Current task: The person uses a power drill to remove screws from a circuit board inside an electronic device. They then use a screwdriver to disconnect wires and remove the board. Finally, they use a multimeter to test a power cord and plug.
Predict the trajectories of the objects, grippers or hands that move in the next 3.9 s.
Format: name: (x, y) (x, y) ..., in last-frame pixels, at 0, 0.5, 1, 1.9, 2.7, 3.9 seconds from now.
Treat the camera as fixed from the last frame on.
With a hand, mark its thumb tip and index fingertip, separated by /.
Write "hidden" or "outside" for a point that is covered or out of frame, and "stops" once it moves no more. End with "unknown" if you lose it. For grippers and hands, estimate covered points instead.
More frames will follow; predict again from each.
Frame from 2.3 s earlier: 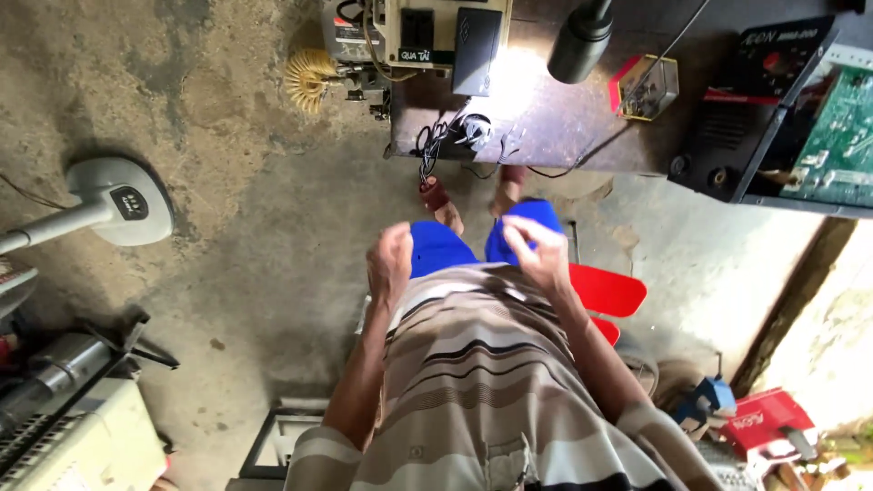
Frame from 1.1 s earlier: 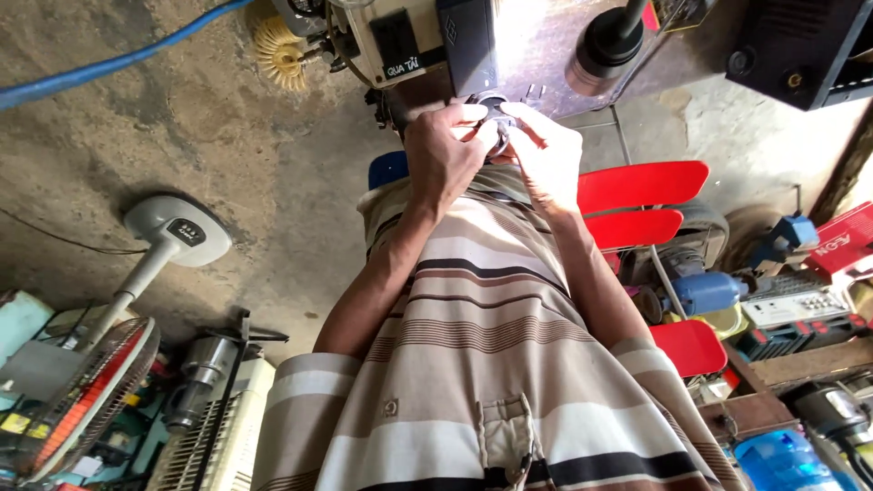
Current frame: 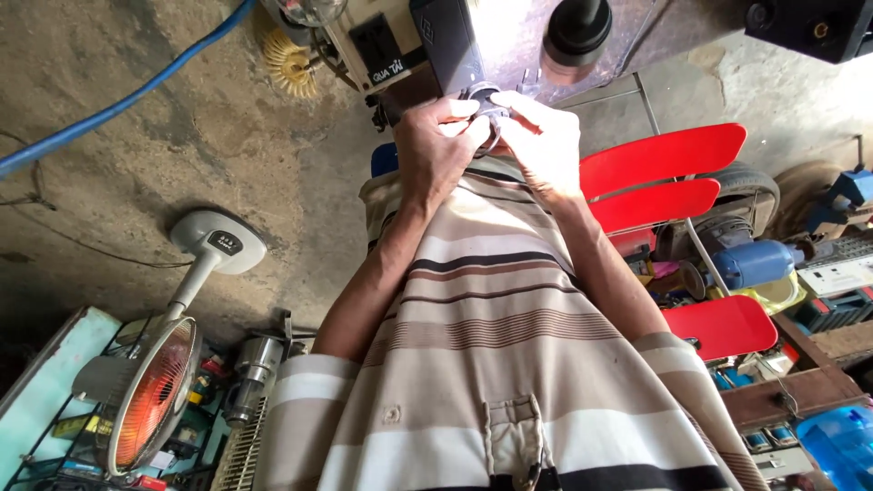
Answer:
black power adapter with cable: (447, 41) (448, 40) (446, 21) (453, 115) (397, 220) (578, 159)
left hand: (480, 123)/(479, 104) (478, 44)/(420, 44) (484, 7)/(437, 36) (479, 136)/(464, 95) (413, 210)/(409, 161) (578, 148)/(577, 142)
right hand: (491, 120)/(492, 102) (501, 136)/(512, 106) (493, 127)/(502, 109) (505, 134)/(492, 109) (446, 211)/(454, 217) (578, 138)/(575, 120)

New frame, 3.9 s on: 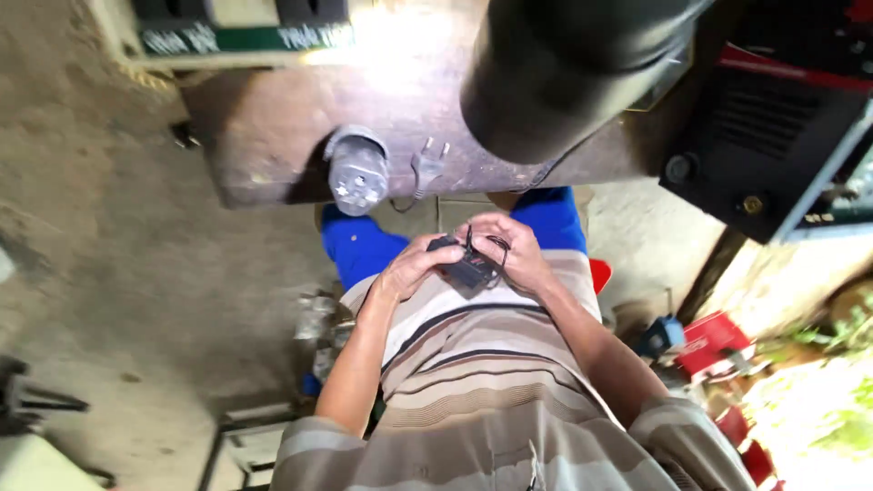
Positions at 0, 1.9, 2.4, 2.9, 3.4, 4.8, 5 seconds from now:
black power adapter with cable: (464, 265) (465, 137) (439, 104) hidden hidden hidden hidden
red digital multimeter: hidden (594, 70) (594, 70) (594, 70) (594, 70) (481, 212) (499, 175)
red test probe: hidden hidden hidden hidden hidden (549, 277) (564, 315)
black test probe: hidden hidden hidden hidden hidden (540, 278) (554, 316)
right hand: (469, 241)/(469, 219) (451, 150)/(465, 126) (440, 123)/(442, 91) (430, 138)/(437, 113) (622, 157)/(620, 143) (533, 284)/(531, 277) (530, 318)/(528, 310)

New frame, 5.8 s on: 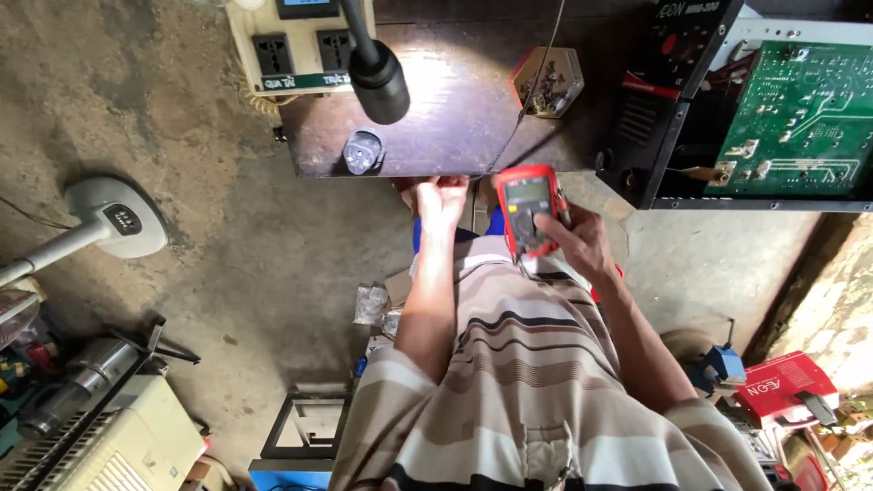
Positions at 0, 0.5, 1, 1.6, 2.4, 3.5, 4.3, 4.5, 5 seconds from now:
red digital multimeter: (529, 210) (485, 120) (488, 132) stops
black power cord with plug: (518, 120) (433, 254) (391, 297) (332, 284) (356, 190) (459, 158) stops
red test probe: (565, 211) (534, 135) (465, 261) (592, 266) (439, 202) (494, 231) (498, 230) (546, 230) (547, 233)
black test probe: (561, 209) (529, 132) (454, 256) (583, 260) (438, 205) (487, 229) (488, 230) (536, 225) (538, 230)
left hand: (439, 169)/(439, 162) (385, 301)/(368, 291) (327, 292)/(325, 278) (29, 190)/(51, 196) (310, 53)/(297, 74) (337, 57)/(321, 29) (399, 184)/(385, 172) (497, 170)/(486, 157) (490, 150)/(488, 143)
right hand: (522, 217)/(542, 240) (509, 126)/(520, 139) (433, 268)/(423, 273) (552, 267)/(548, 281) (444, 221)/(457, 221) (488, 238)/(487, 233) (478, 238)/(470, 232) (524, 237)/(516, 229) (528, 244)/(520, 236)

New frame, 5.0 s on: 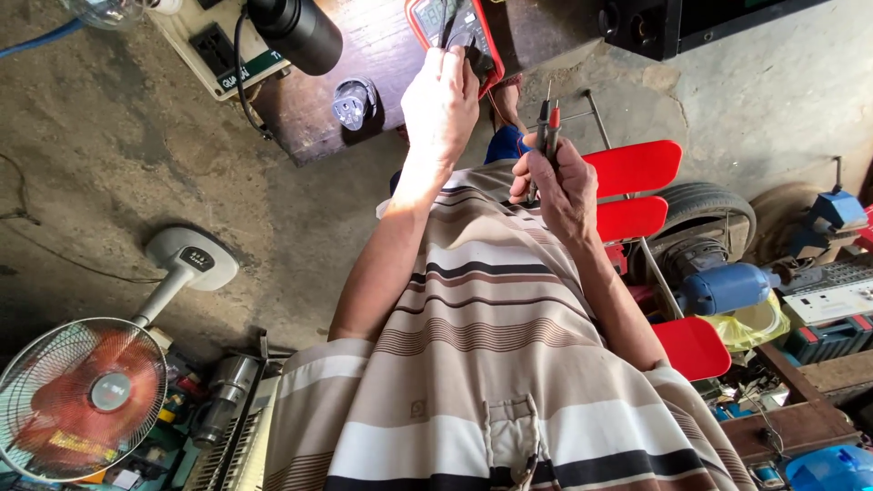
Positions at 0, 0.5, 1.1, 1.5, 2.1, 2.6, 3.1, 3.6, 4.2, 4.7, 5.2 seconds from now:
red test probe: (552, 134) (540, 132) (531, 136) (479, 151) (314, 177) (319, 167) (330, 168) (326, 166) (322, 168) (327, 163) (324, 161)
black test probe: (542, 134) (529, 131) (522, 135) (468, 142) (436, 170) (390, 178) (379, 173) (377, 168) (373, 169) (373, 165) (364, 167)
left hand: (468, 66)/(463, 58) (467, 56)/(467, 44) (473, 65)/(466, 52) (490, 190)/(502, 169) (326, 171)/(314, 154) (330, 156)/(321, 137) (338, 156)/(335, 142) (335, 148)/(333, 136) stops
right hand: (534, 153)/(524, 147) (522, 153)/(513, 147) (515, 158)/(505, 146) (477, 182)/(481, 197) (438, 205)/(413, 176) (390, 211)/(382, 187) (373, 192)/(362, 173) (370, 190)/(364, 172) (361, 189)/(356, 171) (371, 190)/(362, 164) (348, 180)/(344, 165)

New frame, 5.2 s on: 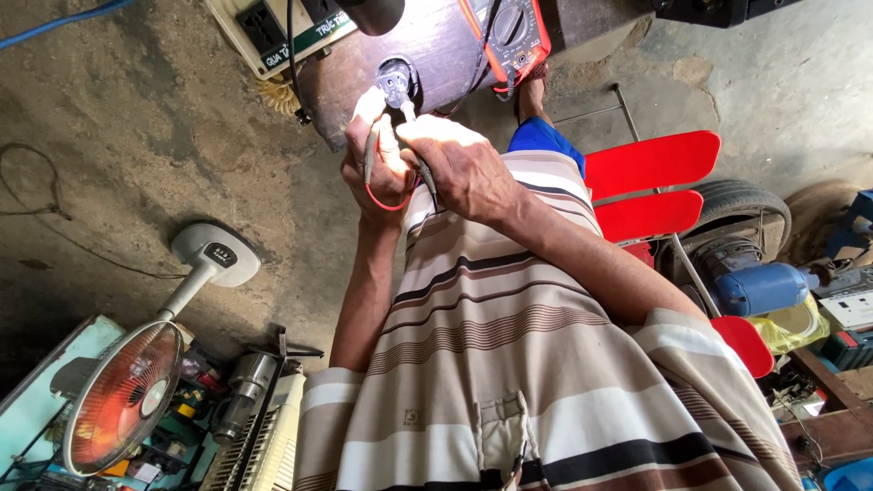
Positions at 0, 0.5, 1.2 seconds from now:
red test probe: (374, 136) (371, 134) (409, 149)
black test probe: (416, 142) (413, 140) (449, 139)
left hand: (381, 124)/(379, 111) (380, 119)/(377, 105) (424, 161)/(426, 127)
right hand: (400, 155)/(395, 140) (407, 157)/(399, 141) (441, 172)/(433, 147)

